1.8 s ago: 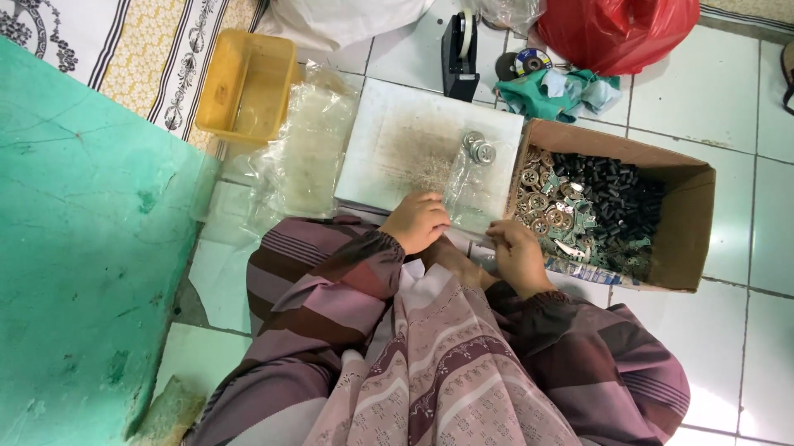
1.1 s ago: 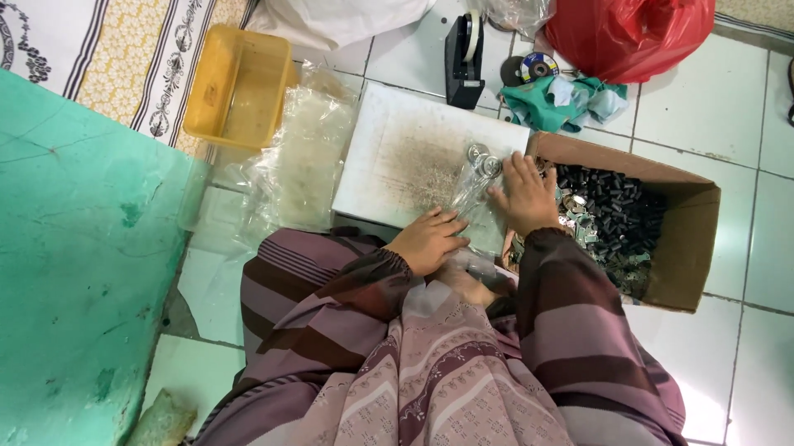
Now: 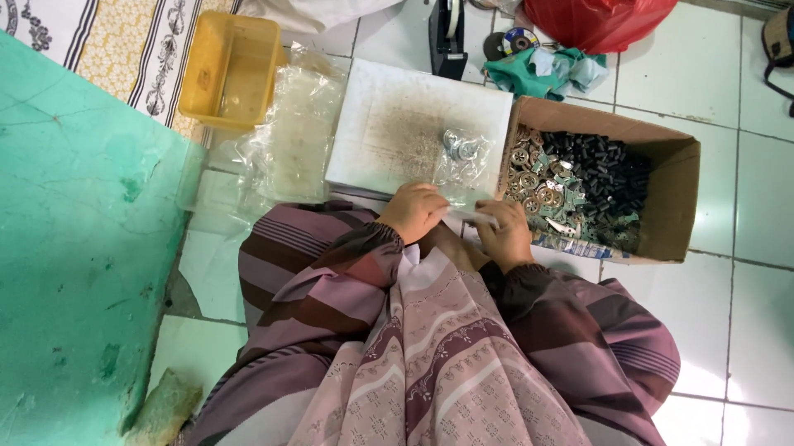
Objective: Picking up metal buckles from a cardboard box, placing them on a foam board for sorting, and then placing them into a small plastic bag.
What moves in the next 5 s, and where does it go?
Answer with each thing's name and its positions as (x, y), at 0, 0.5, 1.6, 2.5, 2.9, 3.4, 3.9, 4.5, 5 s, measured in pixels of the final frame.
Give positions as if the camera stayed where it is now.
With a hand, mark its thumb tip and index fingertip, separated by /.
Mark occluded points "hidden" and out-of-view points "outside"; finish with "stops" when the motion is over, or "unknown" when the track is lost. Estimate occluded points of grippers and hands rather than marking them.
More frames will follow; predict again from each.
left hand: (451, 205)/(444, 209) (439, 189)/(439, 158) (441, 200)/(434, 210) (453, 203)/(441, 212) (449, 201)/(438, 208) (445, 200)/(447, 196) (455, 210)/(464, 193) (442, 216)/(461, 189) (435, 215)/(460, 190)
right hand: (479, 215)/(474, 211) (478, 197)/(494, 183) (479, 216)/(482, 214) (477, 209)/(484, 201) (473, 210)/(480, 204) (476, 210)/(478, 202) (477, 193)/(482, 191) (443, 219)/(471, 175) (446, 222)/(471, 175)

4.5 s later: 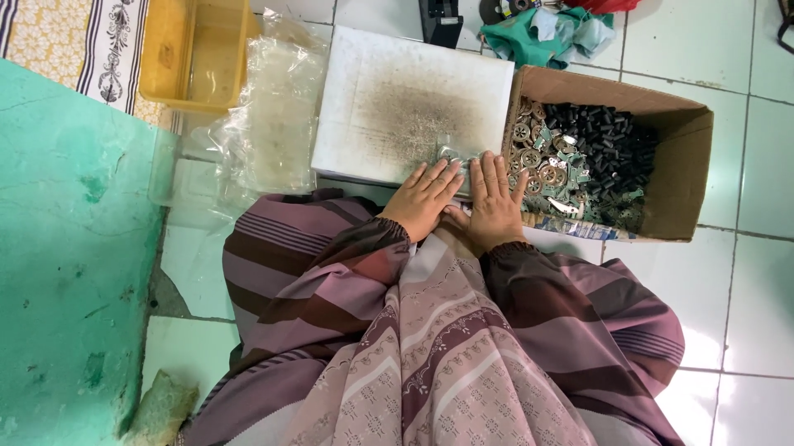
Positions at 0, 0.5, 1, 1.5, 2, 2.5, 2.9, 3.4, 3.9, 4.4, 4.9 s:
small clear plastic bag with metal buckles: (459, 165) (460, 163) (460, 163) (454, 153) (461, 156) (452, 133) (453, 130) (450, 136) (447, 137) (457, 149) (457, 148)
piece of clear tape: hidden hidden hidden hidden hidden hidden hidden (452, 29) (455, 50) (464, 28) (504, 134)
left hand: (443, 204)/(464, 176) (436, 203)/(462, 177) (435, 202)/(462, 177) (443, 185)/(458, 159) (456, 159)/(445, 160) (449, 137)/(439, 147) (448, 136)/(441, 144) (449, 141)/(441, 147) (446, 139)/(437, 145) (452, 157)/(446, 156) (452, 140)/(445, 149)
right hand: (445, 209)/(474, 161) (448, 211)/(475, 160) (446, 214)/(477, 162) (448, 198)/(475, 153) (494, 97)/(498, 85) (452, 23)/(457, 22) (444, 10)/(447, 15) (460, 25)/(471, 14) (455, 58)/(465, 48) (467, 32)/(474, 30) (512, 135)/(518, 125)

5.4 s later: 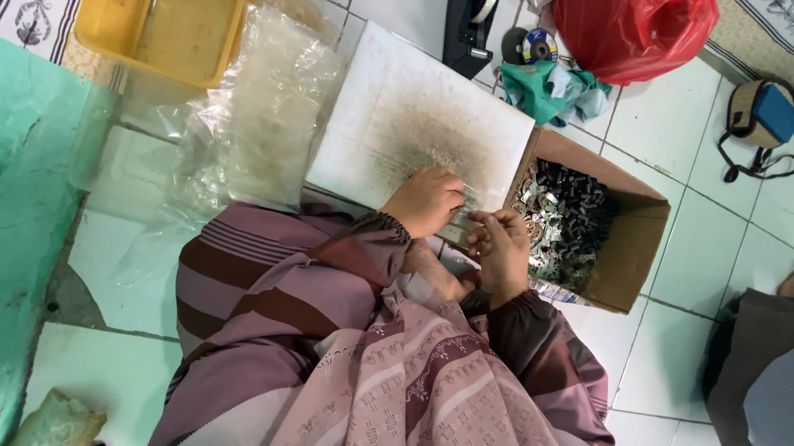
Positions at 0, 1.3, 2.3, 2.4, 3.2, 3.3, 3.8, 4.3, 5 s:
left hand: (469, 202)/(457, 206) (465, 201)/(468, 200) (464, 200)/(467, 199) (466, 202)/(466, 200) (449, 230)/(461, 204) (445, 231)/(454, 201) (437, 241)/(465, 217) (448, 241)/(465, 220) (460, 229)/(465, 220)
right hand: (491, 218)/(497, 216) (474, 215)/(492, 213) (463, 228)/(478, 205) (460, 230)/(477, 205) (452, 236)/(471, 210) (452, 235)/(472, 209) (459, 230)/(476, 203) (467, 242)/(471, 221) (478, 230)/(479, 225)

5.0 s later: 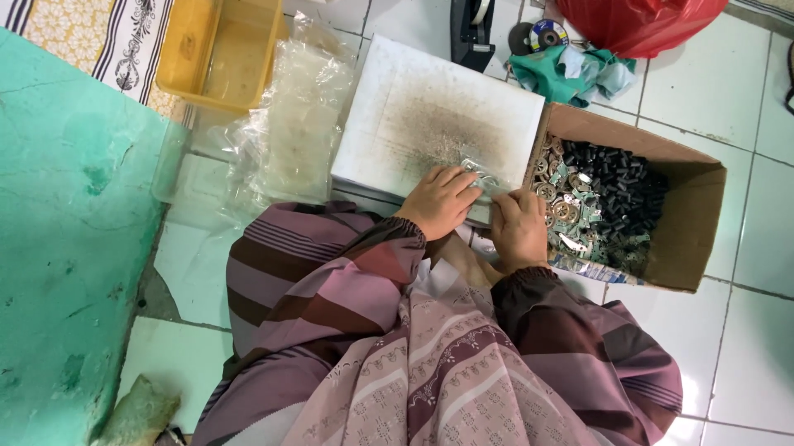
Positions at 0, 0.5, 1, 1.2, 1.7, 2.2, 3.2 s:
small clear plastic bag with metal buckles: (481, 181) (484, 226) (462, 236) (446, 224) (390, 169) (265, 55) (222, 41)
left hand: (472, 201)/(476, 191) (479, 213)/(466, 216) (450, 230)/(450, 215) (431, 205)/(433, 189) (381, 145)/(383, 137) (224, 83)/(231, 74) (178, 72)/(195, 62)
right hand: (495, 205)/(495, 199) (488, 234)/(493, 223) (478, 240)/(477, 236) (471, 218)/(473, 216) (402, 159)/(401, 152) (278, 47)/(279, 39) (233, 44)/(232, 47)

